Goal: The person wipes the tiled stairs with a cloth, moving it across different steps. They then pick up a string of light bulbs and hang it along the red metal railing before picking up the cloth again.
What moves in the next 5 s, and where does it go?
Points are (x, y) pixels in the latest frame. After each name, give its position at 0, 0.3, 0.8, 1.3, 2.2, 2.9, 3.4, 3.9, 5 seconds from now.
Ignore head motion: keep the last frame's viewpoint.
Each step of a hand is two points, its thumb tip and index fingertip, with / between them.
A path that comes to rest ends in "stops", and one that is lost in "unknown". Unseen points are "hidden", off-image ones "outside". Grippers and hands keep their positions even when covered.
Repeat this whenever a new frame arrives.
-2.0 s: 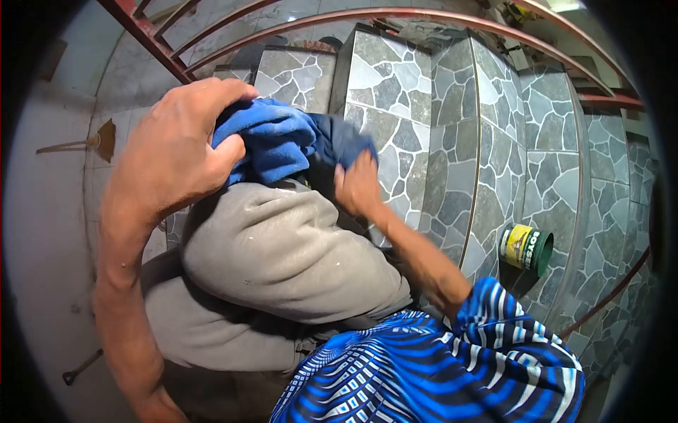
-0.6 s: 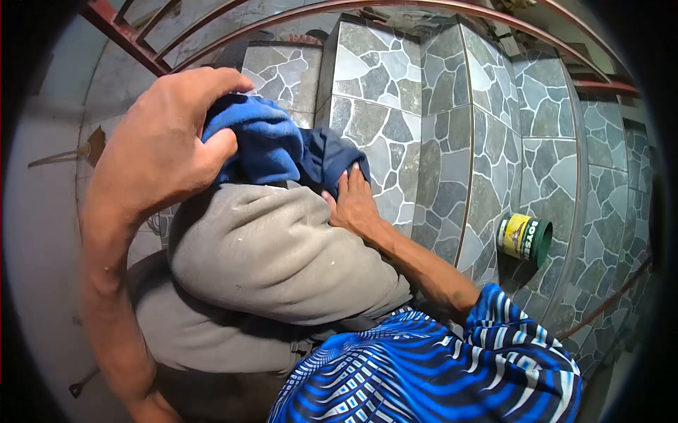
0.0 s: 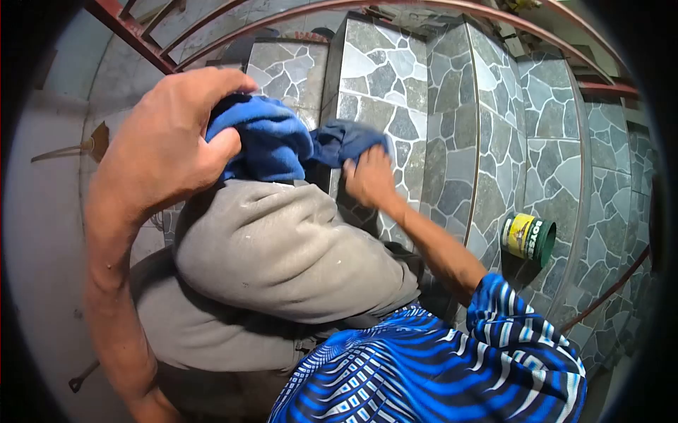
blue cloth: (286, 140) (284, 137) (283, 133) (282, 139) (284, 142) (240, 85) (276, 109) (272, 111) (287, 114)
left hand: (212, 126)/(242, 84) (209, 125)/(239, 84) (216, 118)/(245, 77) (211, 125)/(240, 86) (210, 131)/(238, 89) (157, 75)/(178, 18) (206, 85)/(220, 53) (206, 100)/(221, 77) (231, 108)/(242, 76)
right hand: (348, 163)/(365, 156) (345, 157)/(366, 149) (344, 167)/(362, 157) (347, 157)/(363, 153) (346, 162)/(359, 155) (407, 98)/(409, 91) (375, 149)/(376, 142) (374, 142)/(378, 134) (379, 151)/(378, 144)

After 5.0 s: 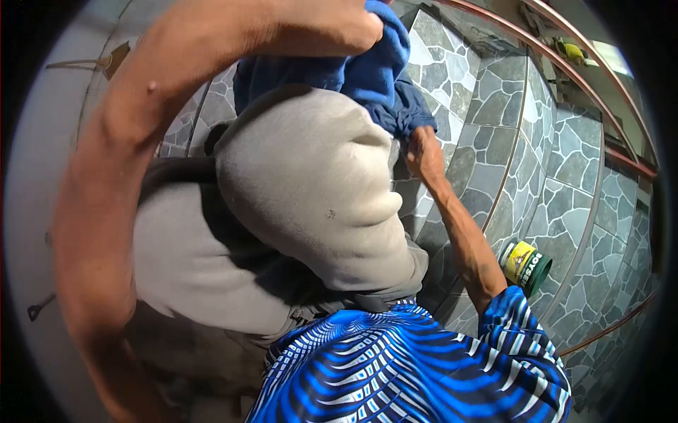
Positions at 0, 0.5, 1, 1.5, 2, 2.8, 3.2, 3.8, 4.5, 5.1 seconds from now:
left hand: (375, 19)/(381, 1) (370, 19)/(374, 11) (354, 22)/(366, 7) (347, 32)/(347, 24) (366, 37)/(357, 28) (367, 36)/(366, 23) (367, 37)/(370, 23) (376, 49)/(380, 32) (366, 45)/(368, 28) (369, 38)/(375, 25)
right hand: (414, 139)/(416, 133) (424, 122)/(425, 117) (419, 133)/(420, 129) (423, 128)/(425, 122) (415, 137)/(416, 133) (416, 124)/(418, 120) (408, 136)/(409, 130) (409, 136)/(413, 128) (413, 124)/(415, 113) (403, 142)/(406, 138)

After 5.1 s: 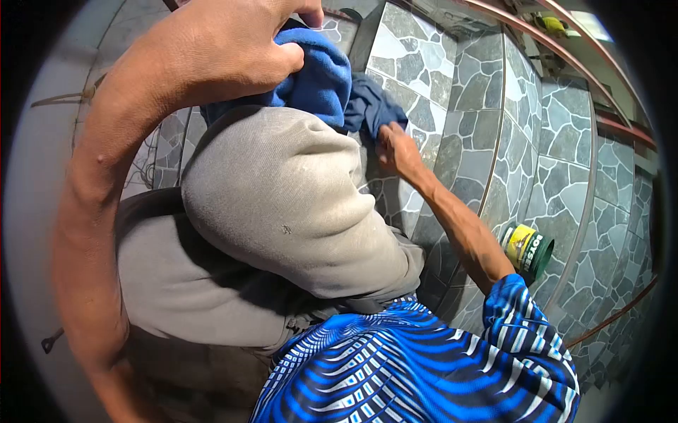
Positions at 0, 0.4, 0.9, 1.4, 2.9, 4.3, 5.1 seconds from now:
blue cloth: (316, 82) (314, 80) (317, 84) (308, 86) (292, 85) (291, 93) (294, 91)
left hand: (299, 48)/(311, 31) (281, 51)/(294, 32) (286, 59)/(297, 40) (297, 55)/(306, 31) (250, 51)/(281, 28) (244, 52)/(279, 30) (244, 49)/(282, 23)
right hand: (384, 139)/(387, 134) (387, 131)/(388, 126) (389, 123)/(391, 119) (375, 143)/(380, 138) (375, 147)/(378, 140) (369, 133)/(363, 121) (361, 157)/(361, 146)

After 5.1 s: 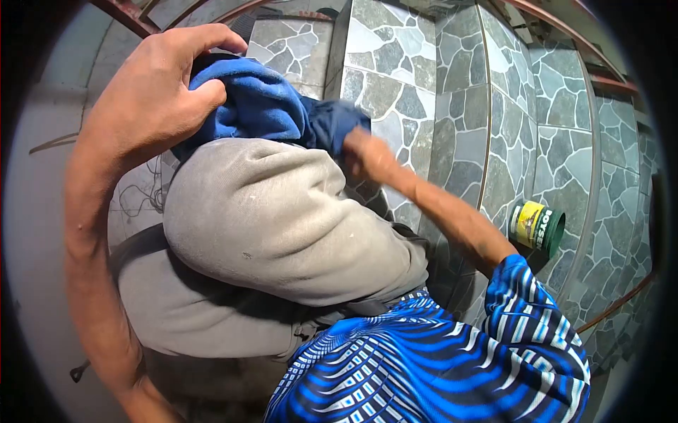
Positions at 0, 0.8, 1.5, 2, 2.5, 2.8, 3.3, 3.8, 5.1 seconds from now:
blue cloth: (267, 106) (273, 75) (277, 64) (283, 71) (286, 74) (283, 73) (285, 81) (301, 80) hidden
left hand: (196, 84)/(229, 48) (209, 33)/outside outside (222, 7)/outside (208, 29)/outside (214, 13)/outside (217, 39)/(246, 3) (235, 32)/outside unknown
right hand: (352, 156)/(350, 145) (377, 161)/(374, 151) (383, 142)/(382, 128) (396, 114)/(397, 110) (388, 128)/(386, 117) (388, 137)/(384, 128) (405, 125)/(407, 116) (402, 151)/(398, 145) unknown

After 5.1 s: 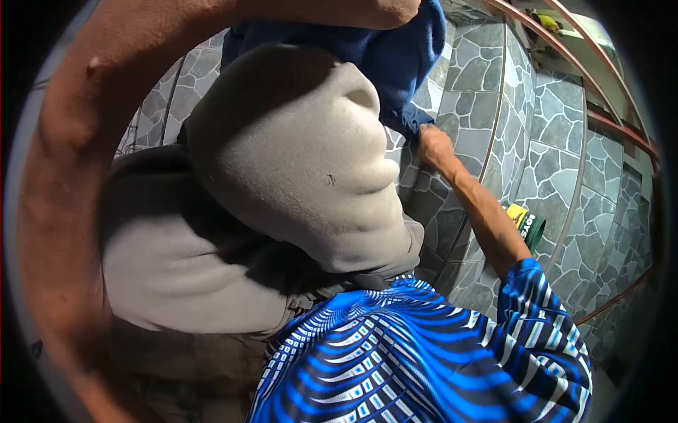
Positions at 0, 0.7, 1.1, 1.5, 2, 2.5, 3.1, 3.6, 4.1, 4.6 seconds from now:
blue cloth: hidden (387, 65) (387, 59) (379, 63) (365, 50) (338, 34) (342, 42) (327, 31) (329, 36) (311, 30)

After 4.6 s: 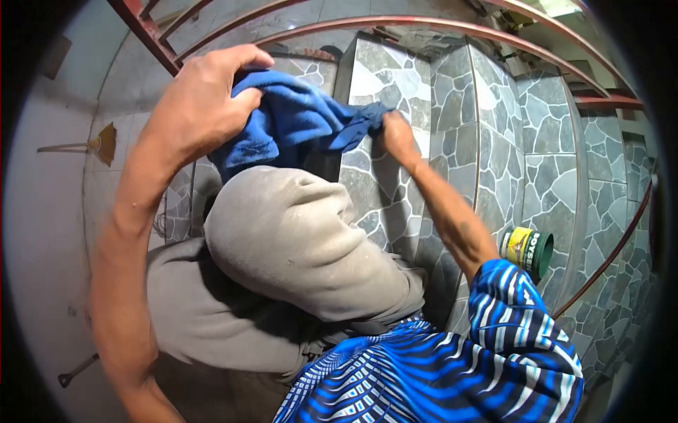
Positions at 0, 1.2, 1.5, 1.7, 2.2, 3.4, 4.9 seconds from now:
blue cloth: (288, 122) (262, 113) (249, 80) (255, 67) (308, 62) (349, 129) (340, 128)
left hand: (248, 84)/(264, 60) (252, 51)/(253, 47) (202, 9)/(217, 11) outside/(223, 0) (243, 11)/(237, 18) (328, 160)/(334, 141) (312, 121)/(312, 104)
right hand: (384, 128)/(383, 124) (316, 82)/(314, 77) (323, 53)/(323, 53) (302, 69)/(294, 71) outside (363, 138)/(381, 131) (394, 114)/(413, 107)

